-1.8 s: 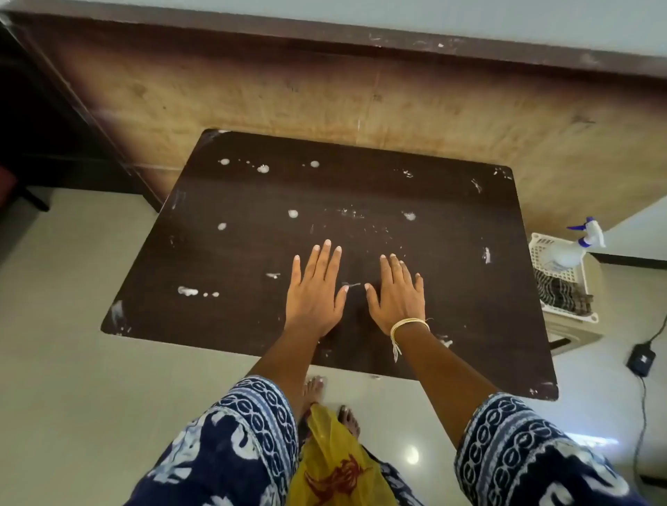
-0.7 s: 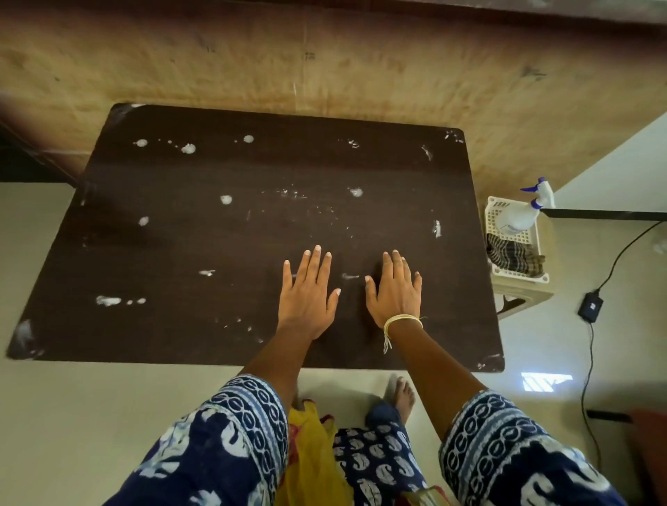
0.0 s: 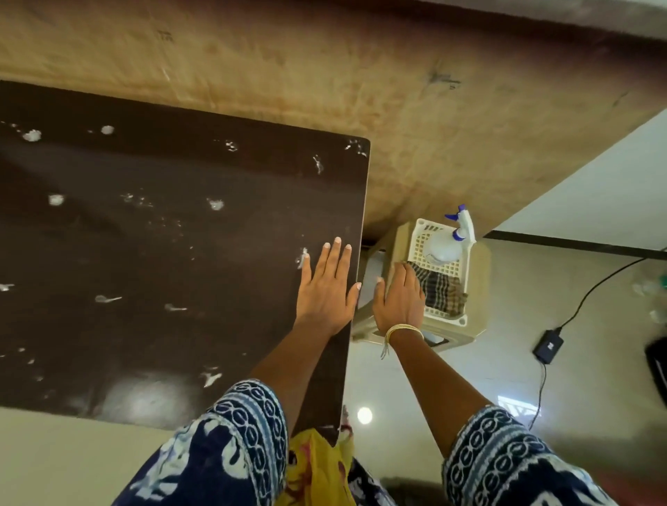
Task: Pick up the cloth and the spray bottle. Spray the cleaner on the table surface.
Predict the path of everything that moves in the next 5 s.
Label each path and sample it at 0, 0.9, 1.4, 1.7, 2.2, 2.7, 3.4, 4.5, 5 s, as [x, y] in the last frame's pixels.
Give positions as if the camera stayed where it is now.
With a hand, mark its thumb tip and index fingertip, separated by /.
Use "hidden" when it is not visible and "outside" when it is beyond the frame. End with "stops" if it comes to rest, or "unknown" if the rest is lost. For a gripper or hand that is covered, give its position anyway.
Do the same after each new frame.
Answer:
striped brown and black cloth: [439, 291] [441, 287] [405, 256] [390, 242] [360, 248] [360, 246] [355, 241] [69, 268] outside
white spray bottle with blue trigger: [449, 242] [449, 242] [449, 242] [449, 242] [449, 242] [447, 242] [409, 250] [158, 325] [91, 275]
left hand: [357, 280]/[344, 243] [376, 235]/[361, 208] [384, 238]/[367, 209] [395, 208]/[394, 213] [371, 224]/[367, 225] [366, 222]/[360, 227] [366, 218]/[359, 217] [64, 236]/[71, 239] outside
right hand: [382, 278]/[398, 264] [418, 281]/[417, 277] [428, 248]/[420, 237] [406, 219]/[390, 214] [412, 242]/[403, 235] [440, 234]/[454, 237] [422, 212]/[416, 232] [105, 253]/[115, 257] [10, 214]/[33, 208]

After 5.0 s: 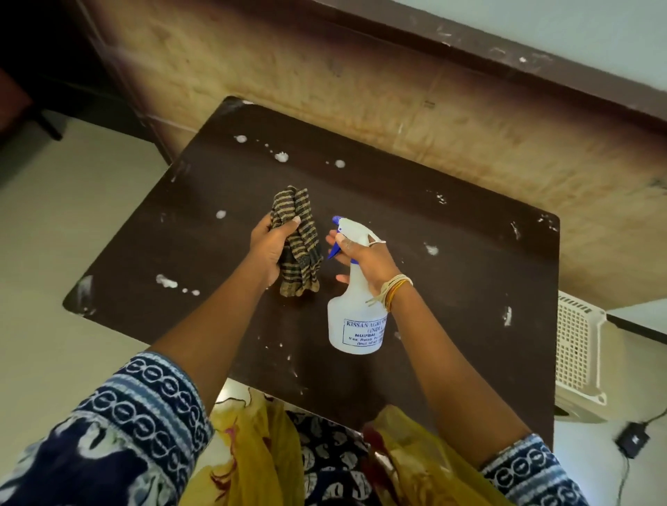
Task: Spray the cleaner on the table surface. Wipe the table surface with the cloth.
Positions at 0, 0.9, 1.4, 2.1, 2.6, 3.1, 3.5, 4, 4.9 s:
striped brown and black cloth: [298, 242] [210, 206] [218, 199] [215, 206] [216, 204] [239, 209] [250, 217] [249, 233] [274, 169]
white spray bottle with blue trigger: [357, 296] [251, 272] [268, 278] [267, 279] [279, 270] [349, 237] [357, 244] [364, 244] [364, 244]
left hand: [300, 221]/[297, 213] [207, 179]/[217, 173] [214, 177]/[225, 168] [210, 183]/[220, 173] [212, 182]/[222, 173] [236, 188]/[245, 180] [249, 195]/[259, 188] [246, 204]/[263, 209] [214, 160]/[217, 159]
right hand: [337, 239]/[335, 233] [228, 206]/[228, 217] [244, 210]/[249, 216] [239, 211]/[241, 210] [252, 206]/[262, 206] [338, 195]/[346, 195] [339, 214]/[367, 213] [307, 233]/[308, 244] [264, 129]/[266, 146]

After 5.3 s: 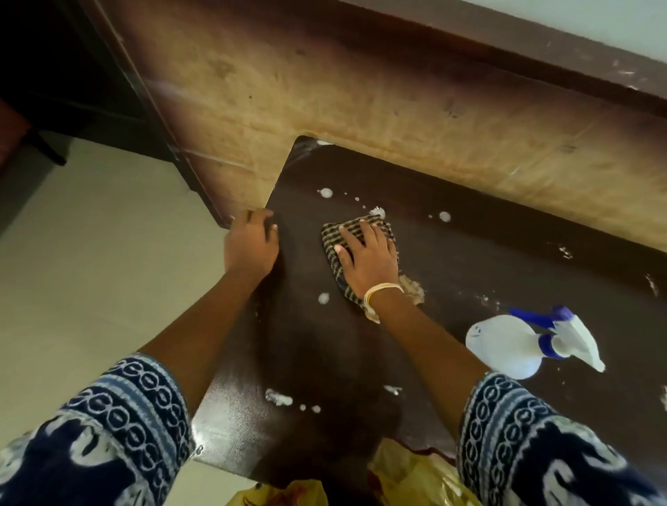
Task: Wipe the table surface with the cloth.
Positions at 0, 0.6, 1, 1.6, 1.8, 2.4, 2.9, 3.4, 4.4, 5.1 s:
striped brown and black cloth: [360, 258] [297, 218] [397, 187] [346, 179] [397, 191] [351, 220] [274, 255] [408, 194] [351, 238] [380, 267]
left hand: [270, 227]/[265, 218] [273, 252]/[251, 241] [272, 251]/[250, 241] [274, 251]/[251, 241] [273, 252]/[250, 241] [231, 288]/[231, 296] [228, 287]/[229, 300] [227, 287]/[227, 301] [224, 291]/[229, 305] [197, 351]/[208, 357]
right hand: [341, 249]/[346, 230] [270, 222]/[274, 195] [367, 175]/[386, 161] [327, 174]/[337, 153] [371, 179]/[394, 166] [333, 215]/[344, 190] [245, 271]/[247, 239] [382, 186]/[401, 168] [313, 235]/[333, 211] [349, 259]/[368, 234]

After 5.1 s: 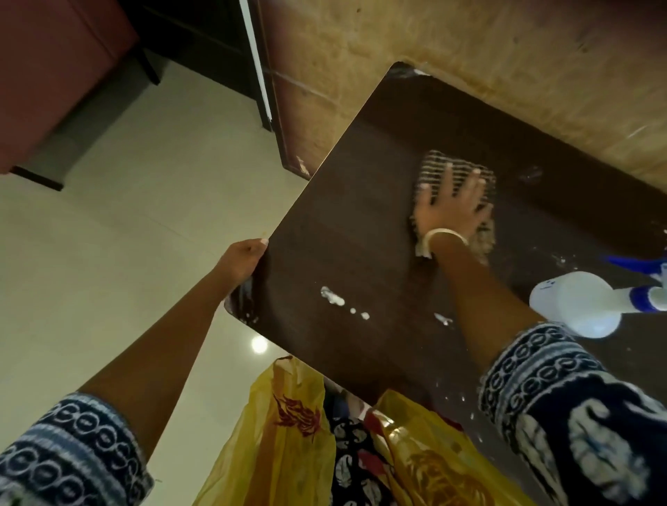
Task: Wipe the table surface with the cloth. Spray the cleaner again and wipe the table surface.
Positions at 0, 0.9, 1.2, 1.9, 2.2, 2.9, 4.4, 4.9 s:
striped brown and black cloth: [454, 202] [322, 251] [342, 283] [312, 315] [412, 305] [473, 302] [361, 367] [352, 421]
left hand: [265, 239]/[272, 250] [248, 266]/[240, 284] [243, 269]/[242, 285] [240, 273]/[246, 279] [240, 272]/[243, 283] [322, 261]/[324, 237] [299, 335]/[318, 309] [333, 357]/[341, 351]
right hand: [425, 187]/[450, 168] [287, 250]/[307, 220] [313, 277]/[332, 245] [303, 315]/[318, 280] [388, 295]/[422, 276] [442, 291]/[476, 272] [342, 376]/[330, 336] [370, 396]/[347, 390]

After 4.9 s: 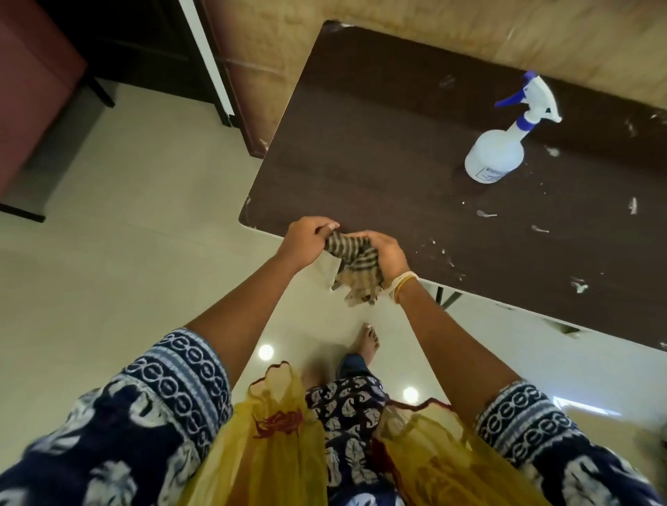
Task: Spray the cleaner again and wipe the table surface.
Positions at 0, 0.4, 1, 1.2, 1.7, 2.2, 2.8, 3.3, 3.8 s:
striped brown and black cloth: [356, 264] [386, 207] [458, 145] [454, 132] [449, 115] [443, 116] [427, 119] [381, 127] [388, 132]
white spray bottle with blue trigger: [504, 146] [504, 146] [498, 144] [495, 143] [504, 173] [507, 173] [496, 168] [410, 83] [383, 75]
left hand: [331, 222]/[336, 222] [378, 166]/[401, 187] [454, 118]/[464, 130] [450, 102]/[457, 117] [439, 89]/[457, 100] [433, 90]/[449, 101] [415, 92]/[428, 103] [367, 96]/[381, 109] [375, 104]/[389, 114]
right hand: [364, 239]/[347, 238] [399, 189]/[380, 184] [505, 133]/[520, 115] [504, 113]/[503, 111] [487, 111]/[475, 121] [488, 108]/[477, 123] [476, 100]/[465, 107] [404, 37]/[403, 37] [401, 68]/[402, 93]

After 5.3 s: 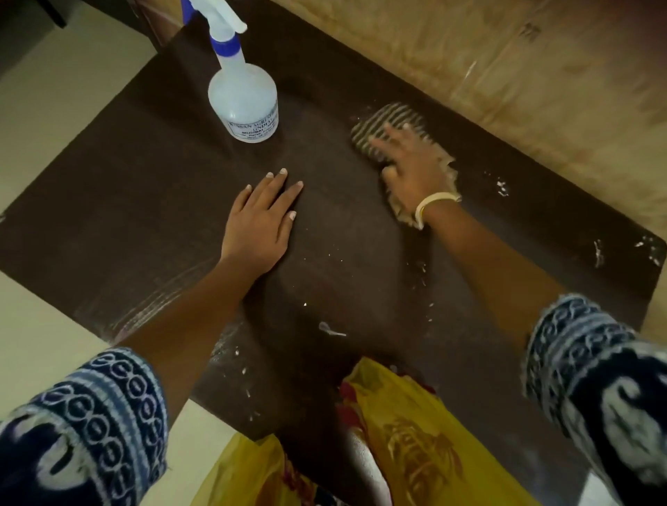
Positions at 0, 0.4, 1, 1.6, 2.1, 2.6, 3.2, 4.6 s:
striped brown and black cloth: [402, 157] [338, 177] [334, 163] [375, 163] [283, 295] [184, 370] [219, 295] [551, 227]
left hand: [287, 211]/[293, 181] [286, 209]/[291, 183] [285, 209]/[291, 183] [285, 211]/[292, 186] [144, 315]/[160, 289] [110, 338]/[124, 308] [113, 333]/[127, 300] [383, 218]/[387, 190]
right hand: [388, 172]/[373, 140] [332, 203]/[305, 175] [332, 184]/[303, 158] [363, 180]/[345, 151] [269, 319]/[246, 287] [201, 381]/[174, 368] [208, 314]/[183, 284] [572, 223]/[571, 189]

